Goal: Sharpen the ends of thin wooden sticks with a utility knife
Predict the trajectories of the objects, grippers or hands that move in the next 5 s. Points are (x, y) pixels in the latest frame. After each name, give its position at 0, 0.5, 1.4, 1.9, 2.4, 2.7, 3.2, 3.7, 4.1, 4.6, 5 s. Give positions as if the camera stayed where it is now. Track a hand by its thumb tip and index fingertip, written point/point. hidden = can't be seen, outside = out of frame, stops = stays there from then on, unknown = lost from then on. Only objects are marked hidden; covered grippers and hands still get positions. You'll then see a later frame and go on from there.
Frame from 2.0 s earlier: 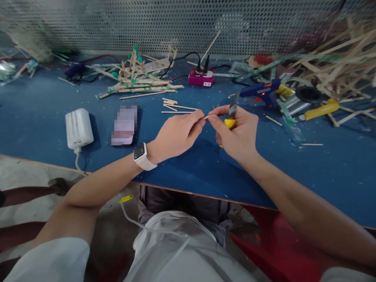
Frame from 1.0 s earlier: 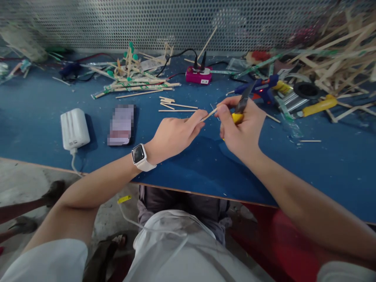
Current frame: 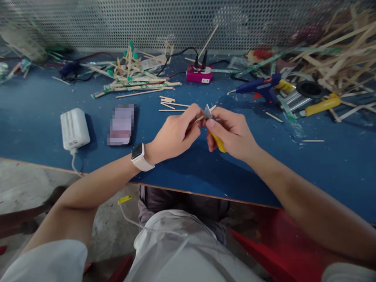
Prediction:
yellow utility knife: (216, 135) (216, 137) (222, 133) (226, 129) (231, 124) (233, 121) (232, 107) (215, 118) (213, 129) stops
thin wooden stick: (202, 117) (201, 115) (194, 105) (187, 99) (187, 98) (188, 96) (202, 88) (206, 105) (205, 105) (200, 103) (200, 103)
left hand: (196, 123)/(198, 125) (206, 119)/(197, 128) (196, 108)/(191, 120) (192, 102)/(187, 115) (188, 100)/(188, 113) (185, 103)/(191, 110) (202, 94)/(201, 106) (197, 114)/(195, 123) (213, 117)/(198, 121) (213, 109)/(197, 118) (214, 110)/(196, 119)
right hand: (206, 120)/(205, 129) (205, 120)/(204, 111) (204, 113)/(213, 122) unknown

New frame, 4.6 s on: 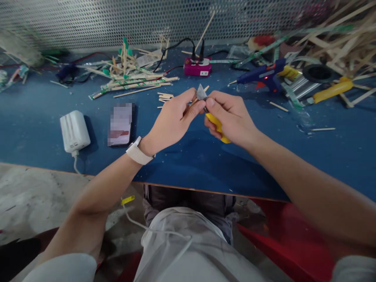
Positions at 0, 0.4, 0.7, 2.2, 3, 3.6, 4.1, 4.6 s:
left hand: (212, 101)/(196, 112) (214, 101)/(195, 113) (214, 102)/(194, 114) (215, 93)/(193, 112) (207, 90)/(199, 112) (211, 97)/(192, 114) stops

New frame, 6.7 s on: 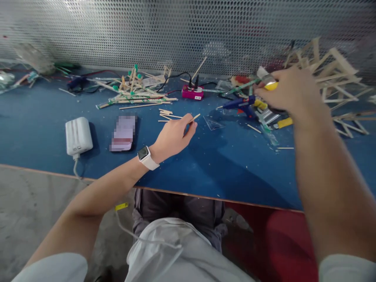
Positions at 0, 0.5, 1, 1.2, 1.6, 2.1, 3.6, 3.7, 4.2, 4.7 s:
yellow utility knife: (270, 85) (286, 100) (266, 83) (246, 85) (205, 129) (209, 137) (213, 139) (213, 139) (211, 138) (207, 137)
left hand: (194, 124)/(190, 130) (195, 126)/(190, 131) (192, 123)/(192, 130) (191, 121)/(195, 124) (193, 125)/(194, 128) (196, 126)/(195, 131) (208, 127)/(195, 137) (208, 127)/(196, 138) (206, 124)/(193, 135) (206, 121)/(191, 133)
right hand: (252, 92)/(264, 91) (257, 100)/(272, 103) (248, 83)/(265, 84) (230, 86)/(240, 87) (193, 130)/(200, 128) (201, 124)/(204, 134) (200, 126)/(203, 138) (200, 126)/(203, 139) (200, 122)/(203, 136) (199, 119)/(201, 132)

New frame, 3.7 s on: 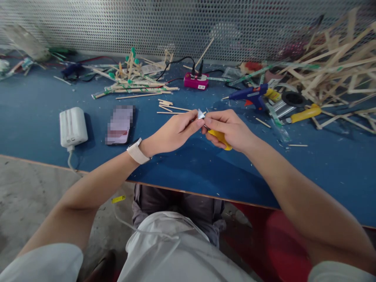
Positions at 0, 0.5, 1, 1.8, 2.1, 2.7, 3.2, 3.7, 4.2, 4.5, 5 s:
left hand: (210, 119)/(197, 131) (209, 115)/(193, 127) (208, 111)/(191, 126) (207, 114)/(194, 126) (207, 112)/(193, 126) (205, 112)/(191, 127) (195, 115)/(191, 125) (202, 117)/(193, 127) (207, 115)/(195, 127) stops
right hand: (201, 118)/(205, 133) (202, 113)/(204, 129) (200, 109)/(202, 125) (202, 111)/(203, 127) (200, 109)/(202, 126) (200, 108)/(202, 125) (200, 108)/(203, 127) (199, 112)/(203, 129) (200, 110)/(204, 127) stops

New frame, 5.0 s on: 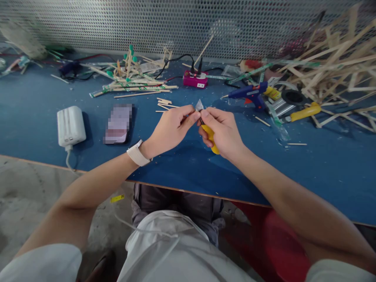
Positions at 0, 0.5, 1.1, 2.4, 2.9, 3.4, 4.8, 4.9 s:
yellow utility knife: (208, 130) (208, 131) (209, 130) (241, 98) (276, 75) (303, 57) outside outside
left hand: (206, 112)/(193, 126) (200, 113)/(188, 125) (205, 111)/(191, 125) (199, 112)/(181, 127) (199, 114)/(182, 128) (199, 114)/(182, 129) (200, 117)/(184, 130) (200, 117)/(184, 131)
right hand: (198, 107)/(201, 125) (198, 109)/(201, 128) (199, 108)/(201, 126) (223, 93)/(227, 97) unknown

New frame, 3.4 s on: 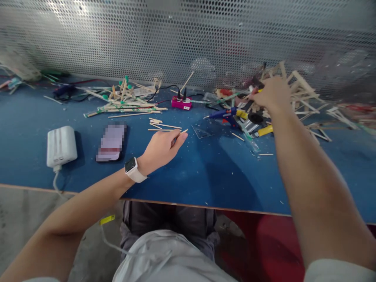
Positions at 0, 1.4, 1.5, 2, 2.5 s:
yellow utility knife: (258, 91) (325, 133) (337, 140) (332, 138) hidden

